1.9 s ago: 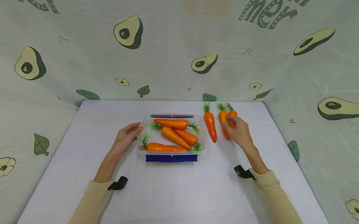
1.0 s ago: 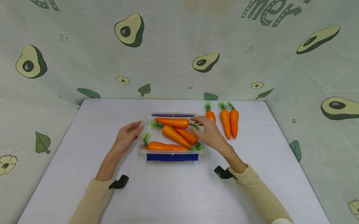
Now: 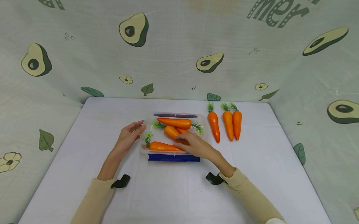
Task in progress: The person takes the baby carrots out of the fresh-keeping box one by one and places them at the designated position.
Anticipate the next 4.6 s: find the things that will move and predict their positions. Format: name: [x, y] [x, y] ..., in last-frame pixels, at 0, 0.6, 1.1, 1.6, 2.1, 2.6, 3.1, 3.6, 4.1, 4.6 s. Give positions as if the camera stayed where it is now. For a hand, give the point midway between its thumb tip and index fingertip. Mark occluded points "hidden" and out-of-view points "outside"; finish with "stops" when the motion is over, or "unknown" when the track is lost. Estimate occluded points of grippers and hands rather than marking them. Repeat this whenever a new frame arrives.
orange toy carrot with green leaves: [165, 147] [166, 147] [166, 146] [175, 139] [191, 124] [207, 118] [223, 118] [236, 118] [245, 119] [250, 122]
right hand: [174, 145] [171, 150] [170, 149] [181, 142] [196, 128] [213, 121] [229, 120] [242, 120] [251, 121] [255, 124]

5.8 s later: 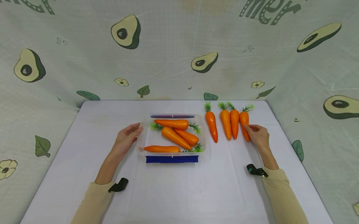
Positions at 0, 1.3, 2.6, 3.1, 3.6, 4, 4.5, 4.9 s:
right hand: [250, 127] [240, 117] [194, 120] [184, 124] [181, 127] stops

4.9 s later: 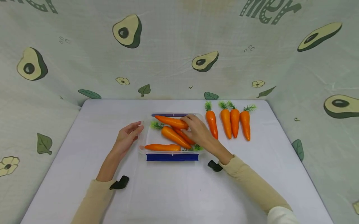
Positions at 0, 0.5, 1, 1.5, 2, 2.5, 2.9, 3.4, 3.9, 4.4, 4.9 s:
orange toy carrot with green leaves: [173, 122] [180, 117] [192, 113] [211, 116] [219, 125] [221, 137] [218, 143] [216, 144] [217, 144] [212, 138] [212, 138]
right hand: [181, 126] [187, 123] [200, 122] [219, 125] [228, 134] [228, 144] [225, 150] [224, 152] [225, 151] [224, 143] [213, 133]

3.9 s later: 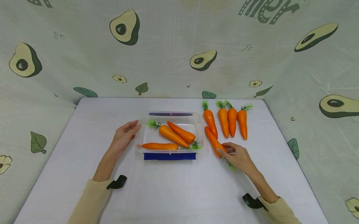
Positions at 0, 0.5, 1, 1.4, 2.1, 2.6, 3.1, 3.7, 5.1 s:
orange toy carrot with green leaves: [183, 133] [183, 133] [183, 133] [183, 133] [183, 133] [180, 131] [180, 132] [180, 127] [209, 114]
right hand: [222, 150] [221, 142] [210, 132] [197, 128] [182, 131] [180, 134] [182, 135] [182, 131] [212, 119]

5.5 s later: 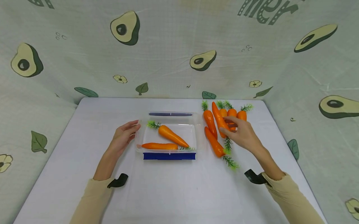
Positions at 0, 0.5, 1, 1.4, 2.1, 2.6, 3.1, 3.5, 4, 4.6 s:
orange toy carrot with green leaves: [220, 121] [226, 131] [226, 140] stops
right hand: [225, 124] [232, 136] [231, 144] [230, 144] [222, 130] [208, 124] [190, 123] [179, 127] [171, 132] [169, 135]

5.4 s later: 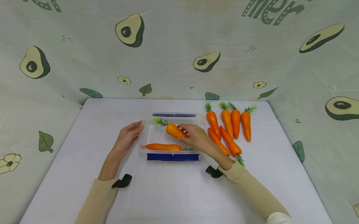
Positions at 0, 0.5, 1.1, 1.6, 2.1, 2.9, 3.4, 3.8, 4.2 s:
orange toy carrot with green leaves: [179, 133] [184, 126] [200, 116] [218, 119] [232, 127] [244, 138] [245, 144] stops
right hand: [178, 134] [184, 126] [200, 114] [220, 117] [235, 126] [248, 137] [250, 141] stops

